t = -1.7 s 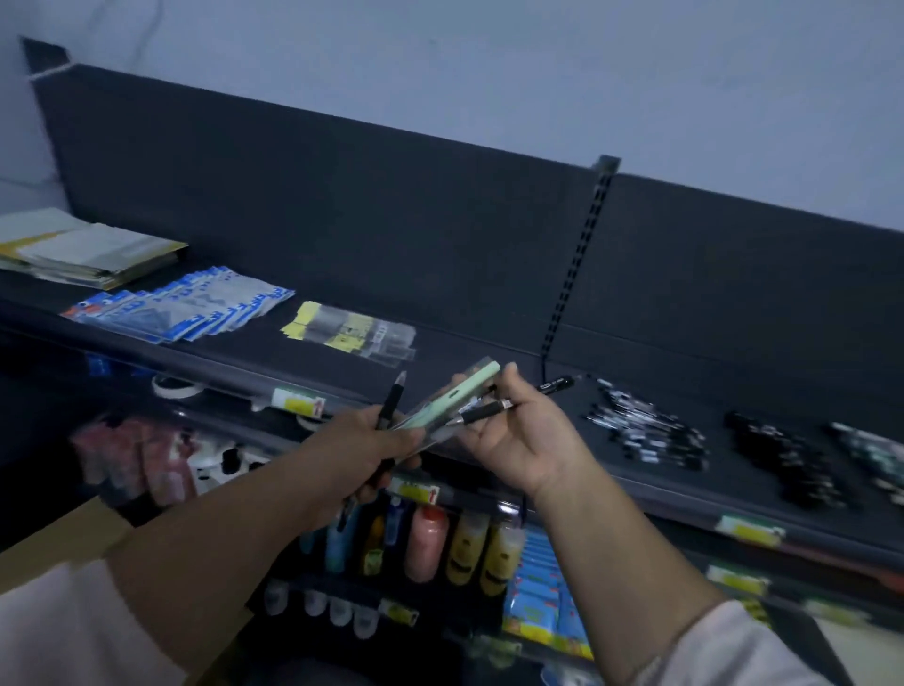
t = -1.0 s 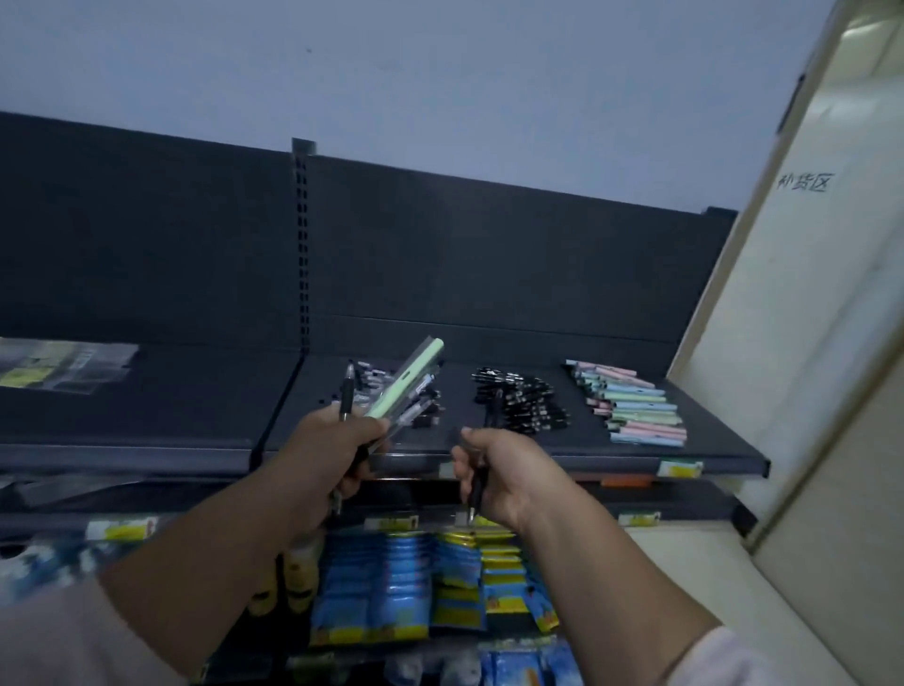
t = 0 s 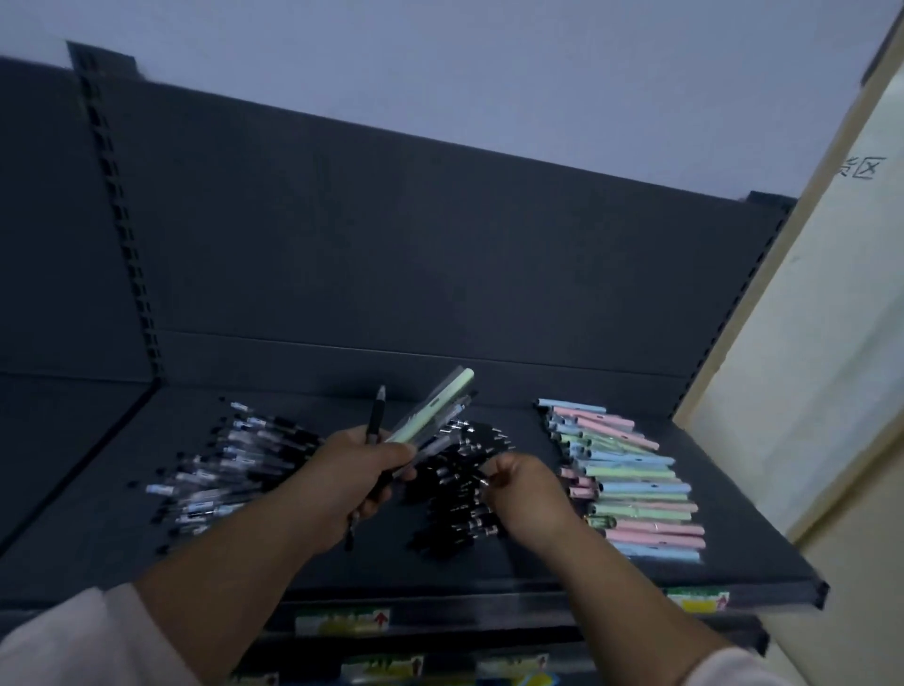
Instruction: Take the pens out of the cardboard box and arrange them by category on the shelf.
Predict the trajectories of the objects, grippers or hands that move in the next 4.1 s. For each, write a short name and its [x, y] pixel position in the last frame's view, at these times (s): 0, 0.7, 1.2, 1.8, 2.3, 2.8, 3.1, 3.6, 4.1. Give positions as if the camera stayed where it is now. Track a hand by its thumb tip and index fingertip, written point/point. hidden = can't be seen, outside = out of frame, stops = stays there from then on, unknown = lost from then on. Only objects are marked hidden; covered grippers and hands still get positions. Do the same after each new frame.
pastel green pen: [429, 406] [469, 366] [398, 367] [159, 449] [263, 443] [533, 398] [609, 415] hidden hidden
clear pen with black grip: [371, 438] [422, 402] [347, 407] [49, 504] [167, 466] [461, 402] [540, 403] [514, 419] [323, 439]
clear pen with black grip: [435, 446] [482, 386] [413, 399] [248, 448] hidden hidden hidden hidden hidden
left hand: [414, 445]/[405, 451] [463, 404]/[456, 405] [386, 405]/[379, 410] [104, 492]/[107, 492] [213, 464]/[215, 459] [453, 403]/[467, 411] [542, 410]/[548, 411] [507, 427]/[516, 424] [295, 437]/[270, 403]
right hand: [483, 489]/[473, 473] [477, 395]/[478, 390] [413, 381]/[405, 382] [253, 462]/[267, 459] [298, 413]/[296, 419] [571, 381]/[569, 385] [646, 402]/[636, 405] [546, 402]/[532, 396] [361, 439]/[355, 441]

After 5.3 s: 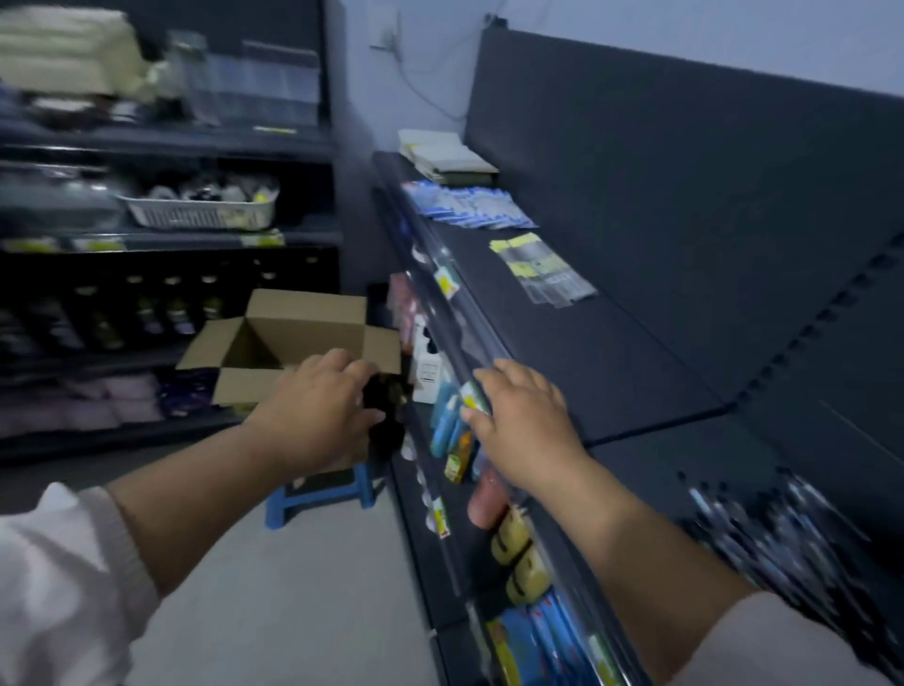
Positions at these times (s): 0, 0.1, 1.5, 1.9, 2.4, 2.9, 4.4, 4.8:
pastel green pen: hidden hidden [288, 363] [288, 363] [288, 363] [288, 363] [285, 356] [309, 381]
left hand: [389, 406]/[379, 358] [332, 382]/[323, 339] [239, 318]/[234, 308] [249, 341]/[246, 323] [249, 345]/[248, 327] stops
right hand: [463, 399]/[474, 360] [402, 383]/[413, 346] [293, 344]/[303, 344] [290, 387]/[302, 370] [304, 398]/[308, 378] [309, 402]/[304, 391] [294, 378]/[294, 372] [322, 400]/[317, 397]

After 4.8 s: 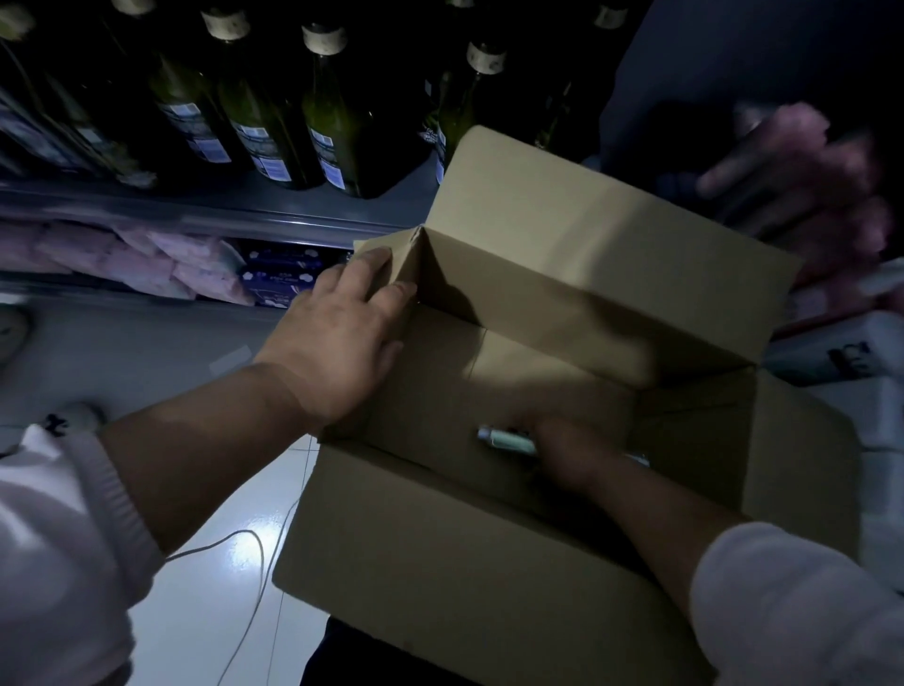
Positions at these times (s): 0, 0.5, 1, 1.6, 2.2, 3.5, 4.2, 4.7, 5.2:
pastel green pen: [520, 444] [590, 379] hidden hidden hidden hidden hidden hidden hidden
left hand: [400, 342]/[409, 270] [457, 338]/[444, 247] unknown
right hand: [528, 460]/[515, 432] [521, 401]/[518, 369] unknown

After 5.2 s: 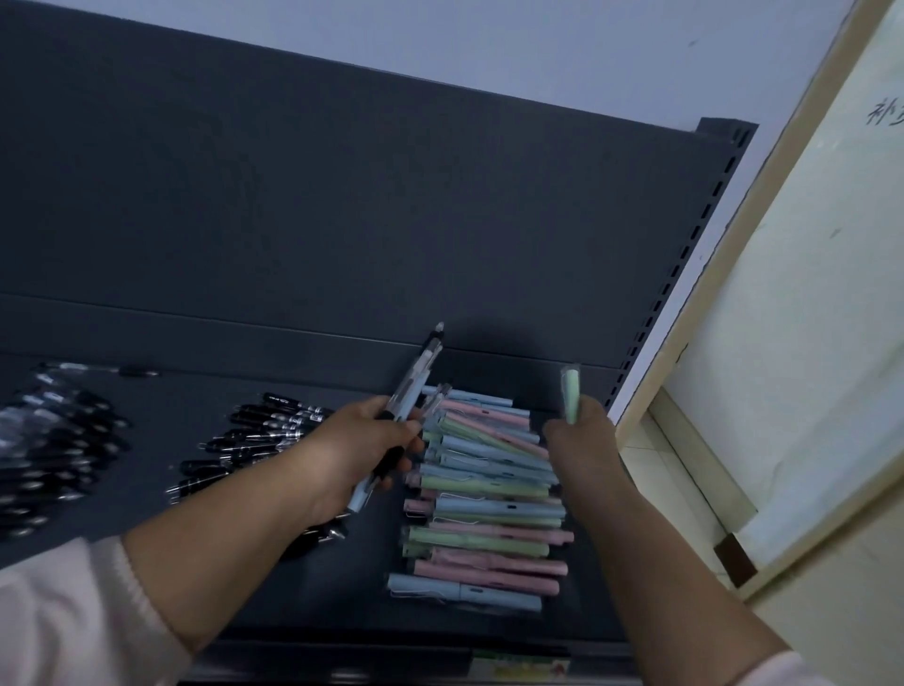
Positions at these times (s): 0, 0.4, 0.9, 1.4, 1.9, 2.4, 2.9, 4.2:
pastel blue pen: [390, 441] [387, 447] [398, 411] [329, 408] [21, 470] outside hidden [460, 449]
clear pen with black grip: [412, 378] [421, 376] [412, 377] [356, 383] [53, 385] outside outside hidden
clear pen with black grip: [422, 417] [433, 422] [424, 437] [384, 412] [159, 396] outside hidden hidden
left hand: [415, 425]/[423, 417] [424, 424]/[428, 421] [398, 420]/[406, 430] [322, 420]/[304, 416] [40, 435]/[55, 444] outside outside [438, 452]/[428, 442]
right hand: [554, 423]/[555, 414] [496, 417]/[483, 387] [451, 396]/[451, 386] [395, 384]/[396, 384] [176, 381]/[176, 371] outside outside [503, 444]/[504, 440]

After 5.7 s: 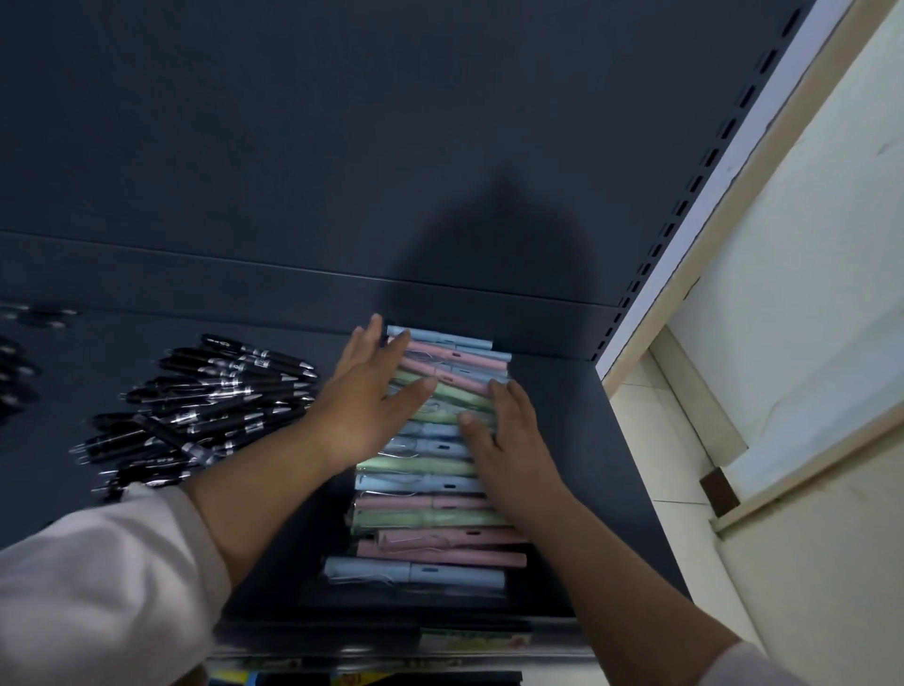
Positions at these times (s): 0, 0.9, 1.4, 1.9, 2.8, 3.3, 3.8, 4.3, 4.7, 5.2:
pile of black pens: [198, 417] [198, 417] [198, 417] [198, 417] [198, 417] [202, 435] [198, 422] [219, 430] [215, 440] [234, 449]
left hand: [431, 378]/[408, 324] [437, 320]/[409, 309] [439, 379]/[436, 335] [431, 427]/[427, 369] [374, 440]/[334, 368] [177, 531]/[151, 393] [138, 502]/[125, 368] [133, 403]/[101, 344] [143, 391]/[126, 336] [171, 351]/[159, 312]
right hand: [464, 412]/[492, 376] [464, 333]/[491, 326] [452, 387]/[461, 353] [445, 429]/[452, 375] [457, 439]/[477, 385] [176, 435]/[206, 367] [167, 420]/[181, 362] [229, 413]/[286, 382] [214, 397]/[257, 357] [255, 365]/[308, 346]

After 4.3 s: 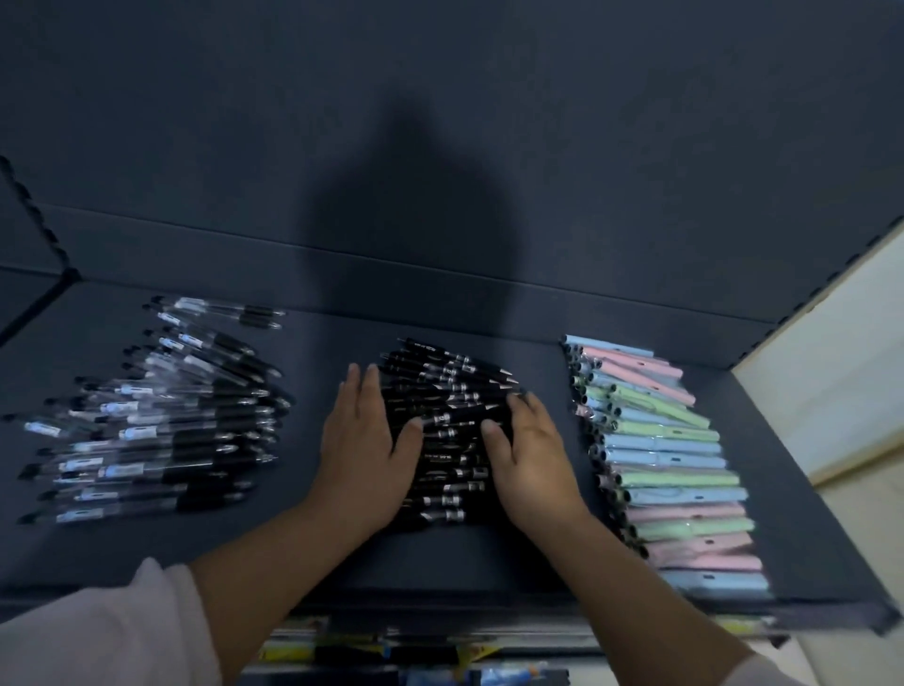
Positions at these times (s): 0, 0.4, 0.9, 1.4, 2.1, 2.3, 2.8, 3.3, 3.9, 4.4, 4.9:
pile of black pens: [445, 431] [443, 442] [445, 451] [448, 460] [450, 460] [448, 449] [453, 435] stops
pile of clear pens: [162, 417] [162, 417] [162, 417] [162, 417] [162, 417] [162, 417] [162, 417] [162, 417] [221, 397] [228, 415] [229, 434]
left hand: [418, 411]/[370, 353] [412, 399]/[380, 345] [418, 360]/[387, 319] [440, 349]/[444, 307] [424, 387]/[399, 346] [437, 396]/[414, 352] [456, 551]/[439, 411] [446, 522]/[406, 403] [179, 460]/[133, 353] [99, 401]/[109, 343] [74, 384]/[97, 336]
right hand: [486, 420]/[509, 390] [479, 406]/[493, 367] [493, 374]/[515, 355] [475, 365]/[483, 342] [491, 410]/[501, 380] [481, 420]/[503, 385] [483, 464]/[513, 417] [470, 417]/[499, 383] [239, 418]/[256, 367] [85, 444]/[149, 371] [26, 470]/[136, 383]

